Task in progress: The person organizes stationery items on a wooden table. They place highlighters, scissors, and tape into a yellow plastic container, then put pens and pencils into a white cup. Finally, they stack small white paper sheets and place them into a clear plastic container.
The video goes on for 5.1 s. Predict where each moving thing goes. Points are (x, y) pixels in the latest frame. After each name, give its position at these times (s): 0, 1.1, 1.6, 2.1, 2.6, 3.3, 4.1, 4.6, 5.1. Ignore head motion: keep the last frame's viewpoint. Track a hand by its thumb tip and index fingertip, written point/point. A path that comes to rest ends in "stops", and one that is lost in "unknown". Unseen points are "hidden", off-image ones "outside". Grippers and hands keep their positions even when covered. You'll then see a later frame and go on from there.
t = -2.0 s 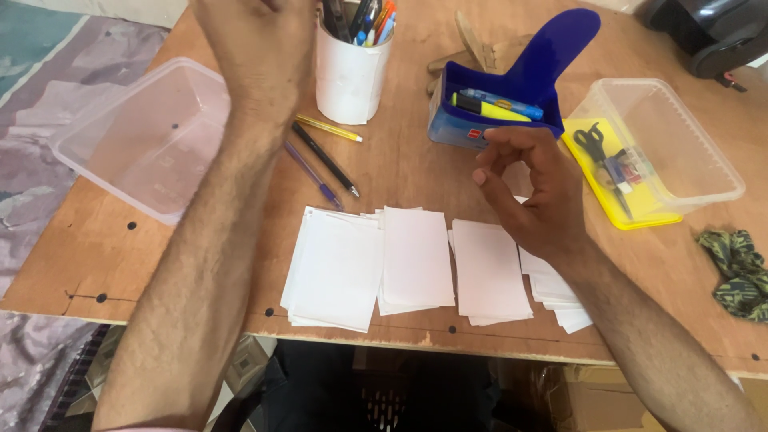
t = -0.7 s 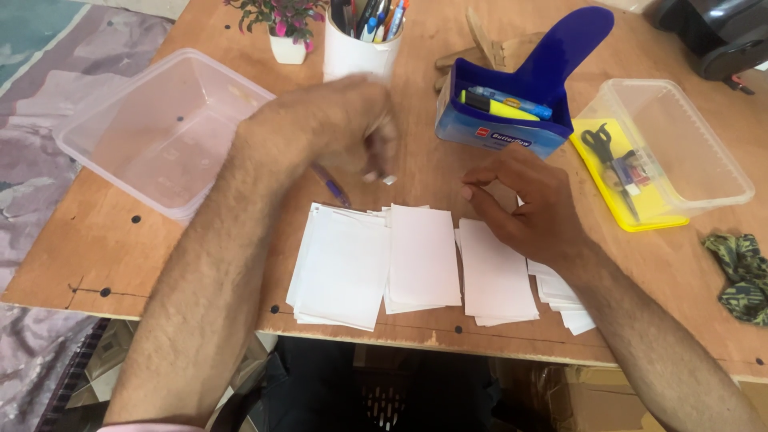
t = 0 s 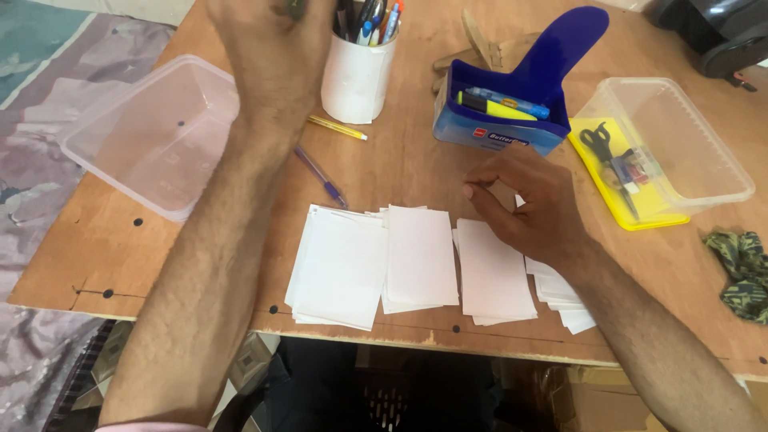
yellow pen: (336, 127) (290, 114) (493, 134) (512, 131) (367, 14) (336, 1) hidden hidden hidden
purple-blue pen: (318, 175) (318, 175) (318, 175) (318, 175) (318, 175) (318, 175) (342, 196) (437, 158) (486, 104)
left hand: outside (357, 120)/(364, 123) (456, 100)/(457, 95) (469, 138)/(467, 121) outside/(330, 14) outside/(334, 14) (318, 175)/(342, 175) (430, 157)/(455, 144) (479, 73)/(487, 58)
right hand: (470, 186)/(474, 183) (473, 190)/(472, 185) (488, 157)/(502, 132) (506, 157)/(545, 112) (496, 168)/(518, 133) (494, 171)/(511, 139) (493, 173)/(503, 150) (475, 190)/(474, 167) (485, 176)/(490, 150)

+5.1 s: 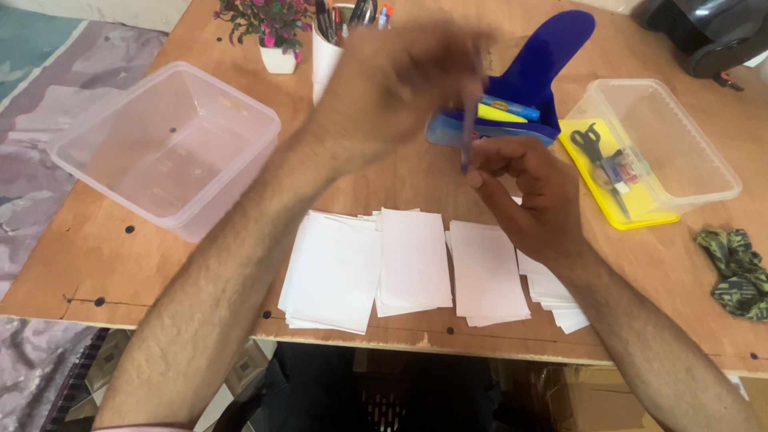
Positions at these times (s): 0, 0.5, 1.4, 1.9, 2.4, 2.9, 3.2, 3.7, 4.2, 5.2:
purple-blue pen: (470, 108) (332, 18) hidden hidden hidden hidden hidden hidden hidden hidden
clear pinkish plastic container: (166, 149) (166, 149) (109, 134) (159, 153) stops
thin bunch of white paper sheets: (334, 272) (334, 272) (334, 272) (334, 272) (329, 270) (327, 265) (368, 208) (441, 180) (298, 92) (177, 168)
left hand: (466, 77)/(473, 63) outside/(317, 2) (271, 148)/(256, 132) (301, 183)/(311, 157) (306, 235)/(316, 229) (305, 233)/(325, 219) (345, 202)/(353, 168) (404, 185)/(396, 163) (257, 89)/(252, 61) (171, 114)/(180, 110)
right hand: (475, 178)/(480, 153) (470, 178)/(473, 157) (466, 181)/(468, 173) (463, 184)/(464, 178) (462, 186)/(465, 181) (461, 189)/(465, 182) (456, 207)/(454, 195) (474, 186)/(471, 179) (348, 120)/(373, 95) (237, 109)/(247, 108)

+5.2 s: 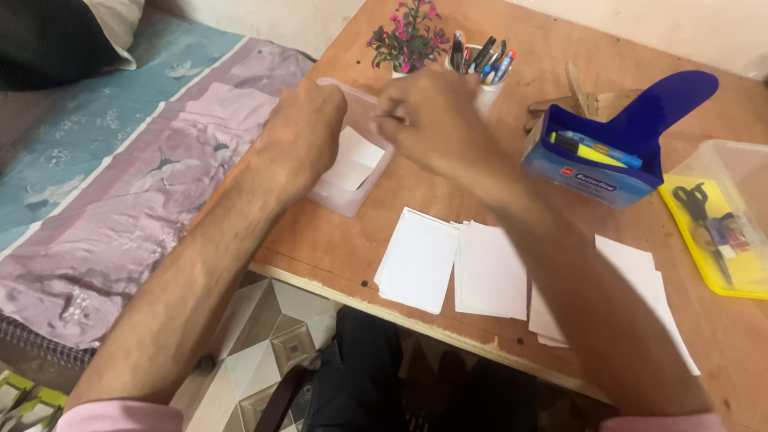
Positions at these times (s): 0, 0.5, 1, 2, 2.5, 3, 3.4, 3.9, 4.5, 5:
stack of white paper sheets: (419, 260) (420, 267) (422, 263) (361, 130) (359, 161) stops
bunch of white paper sheets: (491, 270) (491, 270) (491, 270) (491, 270) (491, 270) (491, 270) (498, 276) (498, 274) (500, 279) (501, 247)
left hand: (325, 122)/(331, 119) (394, 296)/(401, 281) (398, 288)/(400, 257) (332, 109)/(339, 110) (327, 120)/(326, 124) (444, 222)/(453, 208) (467, 279)/(461, 254) (466, 280)/(459, 249) (472, 278)/(469, 233) (464, 249)/(465, 240)
right hand: (382, 125)/(389, 125) (434, 258)/(440, 228) (434, 256)/(445, 227) (369, 137)/(386, 102) (369, 119)/(379, 107) (512, 234)/(511, 216) (507, 273)/(512, 239) (505, 271)/(508, 240) (507, 271)/(516, 246) (512, 259)/(512, 239)

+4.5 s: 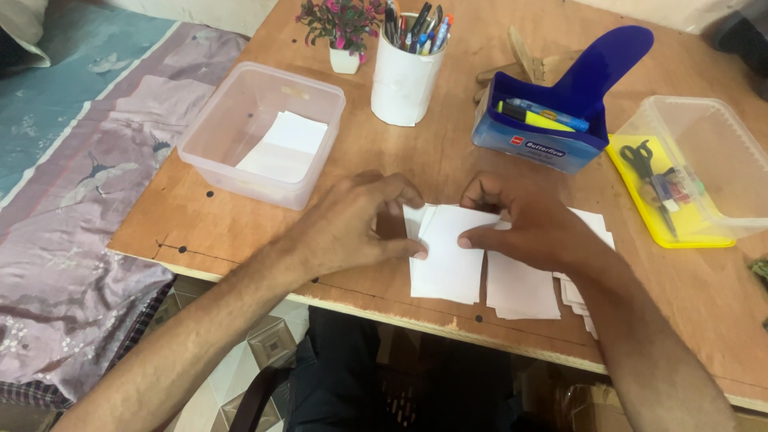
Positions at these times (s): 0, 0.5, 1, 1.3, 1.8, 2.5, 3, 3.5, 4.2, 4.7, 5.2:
bunch of white paper sheets: (451, 252) (450, 219) (398, 101) (290, 79) (281, 144) stops
uneven stack of white paper sheets: hidden (435, 240) (435, 240) (435, 240) (435, 240) (441, 239) (442, 247) (445, 245) (447, 214) (440, 247) (441, 251)
left hand: (424, 254)/(418, 208) (414, 225)/(415, 216) (348, 122)/(344, 102) (260, 80)/(252, 64) (260, 141)/(248, 120) (415, 286)/(424, 253) (411, 286)/(414, 275) (410, 286)/(410, 277) (425, 226)/(415, 221) (421, 258)/(417, 247) (426, 252)/(418, 222)
right hand: (462, 243)/(468, 216) (464, 230)/(464, 209) (433, 108)/(457, 85) (313, 78)/(342, 30) (286, 115)/(305, 87) (454, 242)/(440, 185) (448, 250)/(461, 200) (451, 253)/(464, 198) (462, 235)/(462, 205) (457, 253)/(463, 213) (454, 252)/(451, 215)

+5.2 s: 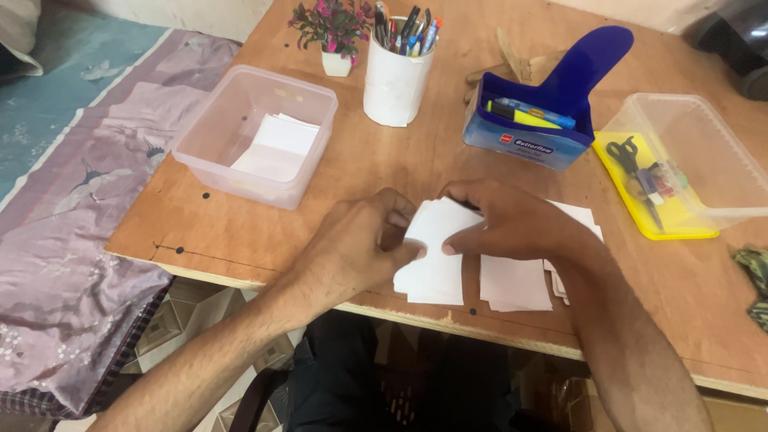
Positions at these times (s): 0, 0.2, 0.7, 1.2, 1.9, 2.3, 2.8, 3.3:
uneven stack of white paper sheets: (434, 248) (449, 222) (442, 214) (355, 102) (282, 140) stops
pinkish-white paper sheets: (515, 282) (515, 282) (515, 282) (515, 282) (515, 282) (515, 282) (527, 257) (535, 248)
left hand: (420, 249)/(411, 220) (424, 228)/(414, 220) (415, 226)/(422, 208) (324, 101)/(328, 92) (248, 119)/(242, 108) (454, 231)/(457, 205) (485, 289)/(482, 268) (490, 267)/(489, 257)
right hand: (447, 250)/(444, 213) (462, 224)/(464, 192) (464, 214)/(451, 194) (392, 89)/(403, 65) (339, 86)/(348, 82) (503, 229)/(496, 194) (523, 257)/(518, 220) (542, 249)/(542, 220)

